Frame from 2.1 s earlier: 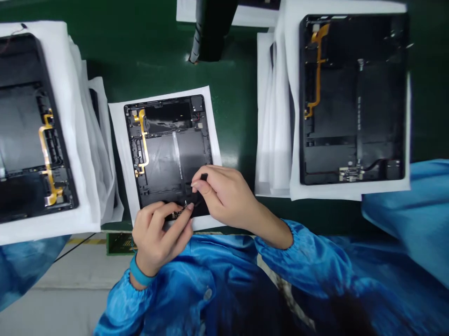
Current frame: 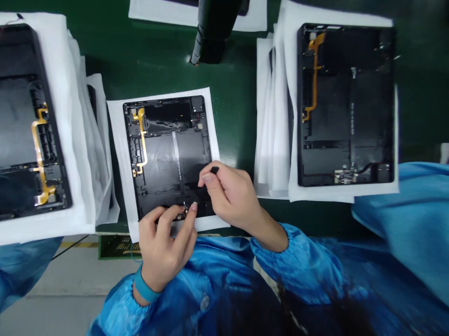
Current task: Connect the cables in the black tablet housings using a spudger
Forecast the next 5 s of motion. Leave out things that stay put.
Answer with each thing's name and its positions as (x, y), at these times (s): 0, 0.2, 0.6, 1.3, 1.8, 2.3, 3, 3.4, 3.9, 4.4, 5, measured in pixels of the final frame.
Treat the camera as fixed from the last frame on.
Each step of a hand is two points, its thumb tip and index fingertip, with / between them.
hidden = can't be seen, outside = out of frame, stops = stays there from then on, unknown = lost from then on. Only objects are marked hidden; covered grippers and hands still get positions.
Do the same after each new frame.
black spudger: (213, 172) (213, 171) (207, 175) (208, 175) (207, 175) (207, 175) (208, 175) (208, 175) (212, 178) (221, 195) (234, 195)
left hand: (187, 220)/(195, 205) (189, 220)/(196, 204) (190, 219)/(199, 202) (191, 219)/(198, 204) (183, 221)/(189, 218) (185, 218)/(192, 212) (189, 219)/(197, 206) (193, 219)/(200, 204) stops
right hand: (204, 172)/(201, 186) (204, 171)/(201, 186) (200, 174)/(198, 187) (200, 177)/(201, 190) (199, 176)/(199, 188) (199, 177)/(200, 188) (199, 177)/(200, 189) (200, 178)/(201, 189) (204, 179)/(204, 190) (209, 194)/(208, 196) (224, 194)/(217, 195)

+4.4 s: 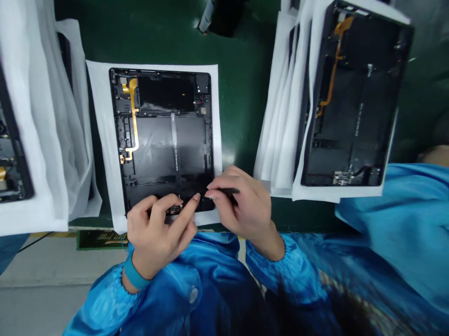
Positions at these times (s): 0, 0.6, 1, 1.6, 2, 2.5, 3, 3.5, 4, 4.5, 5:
black spudger: (224, 191) (238, 192) (214, 193) (207, 192) (208, 191) (206, 188) (210, 189) (211, 188) (212, 190) (224, 185) (234, 182)
left hand: (184, 210)/(196, 196) (184, 211)/(196, 196) (181, 210)/(193, 200) (181, 210)/(193, 201) (184, 210)/(192, 200) (172, 213)/(169, 211) (177, 202)/(164, 196) stops
right hand: (210, 189)/(209, 192) (225, 189)/(219, 190) (202, 192)/(197, 197) (195, 191)/(192, 200) (196, 190)/(194, 198) (193, 189)/(193, 195) (197, 188)/(198, 197) (198, 189)/(198, 197) (200, 190)/(199, 197) (210, 184)/(207, 188) (220, 179)/(217, 182)

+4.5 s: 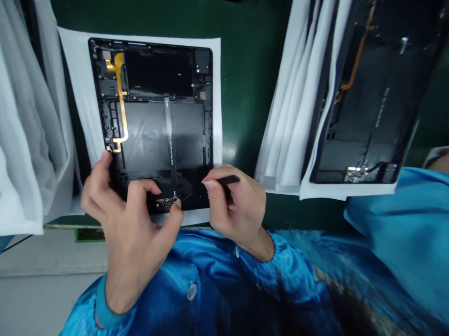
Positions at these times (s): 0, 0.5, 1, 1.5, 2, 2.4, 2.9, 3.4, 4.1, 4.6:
black spudger: (223, 181) (235, 178) (238, 178) (237, 186) (232, 201) (235, 203) (238, 197) (241, 196) (236, 196) (231, 190)
left hand: (174, 199)/(158, 193) (172, 198)/(160, 195) (178, 213)/(190, 195) unknown
right hand: (208, 181)/(203, 185) (219, 175)/(215, 178) (225, 176)/(218, 179) (223, 183)/(215, 186) (216, 193)/(205, 194) (220, 192)/(208, 196) (224, 190)/(211, 193) (224, 190)/(212, 192) (218, 191)/(209, 193) (218, 187)/(208, 192)

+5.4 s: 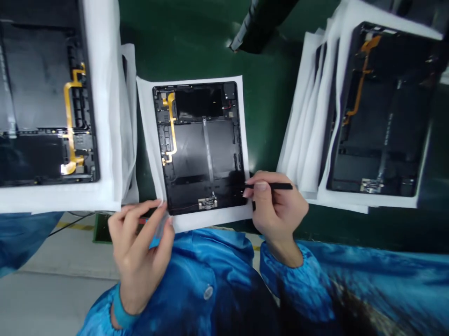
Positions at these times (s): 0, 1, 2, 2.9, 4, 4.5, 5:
black spudger: (272, 186) (184, 217) hidden (191, 225) (183, 218) (183, 213) hidden
left hand: (166, 219)/(171, 201) (164, 213)/(171, 201) (166, 218)/(175, 210) (170, 224)/(184, 213) (150, 213)/(157, 204) stops
right hand: (257, 181)/(247, 181) (190, 232)/(180, 221) (186, 215)/(179, 216) (182, 213)/(177, 219) (175, 208)/(176, 215) (174, 206)/(177, 211) (177, 209)/(174, 215)

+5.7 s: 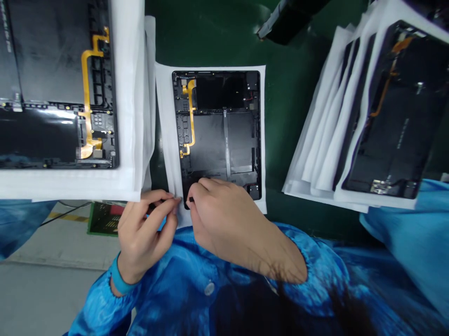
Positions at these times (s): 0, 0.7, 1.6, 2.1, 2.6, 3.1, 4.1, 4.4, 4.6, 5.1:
black spudger: hidden hidden (203, 214) (207, 223) (206, 225) (215, 228) (235, 234) (209, 208) (201, 206) (197, 204)
left hand: (171, 209)/(179, 201) (176, 210)/(182, 205) (185, 201)/(182, 206) (191, 198)/(185, 203) (187, 201)/(183, 202) (191, 198)/(183, 201) (193, 199)/(185, 202) (192, 199)/(185, 203) stops
right hand: (196, 204)/(195, 209) (195, 201)/(193, 204) (199, 206)/(192, 207) (203, 208)/(196, 199) (200, 212)/(195, 199) (198, 213)/(196, 200) (213, 218)/(206, 198) (218, 228)/(210, 211) (203, 231)/(206, 211) (201, 216)/(201, 207)

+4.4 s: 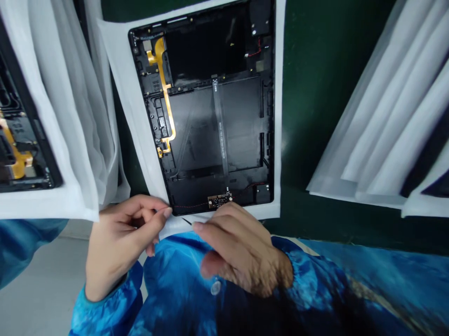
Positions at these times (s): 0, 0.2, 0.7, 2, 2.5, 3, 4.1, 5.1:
black spudger: (189, 223) (184, 218) (179, 214) (180, 217) (204, 233) (203, 208) stops
right hand: (198, 252)/(191, 227) (184, 251)/(188, 225) (185, 229)/(182, 221) (190, 229)/(182, 224) (185, 219)/(176, 217) (189, 205)/(188, 212) (192, 205)/(193, 215) (192, 206)/(193, 215)

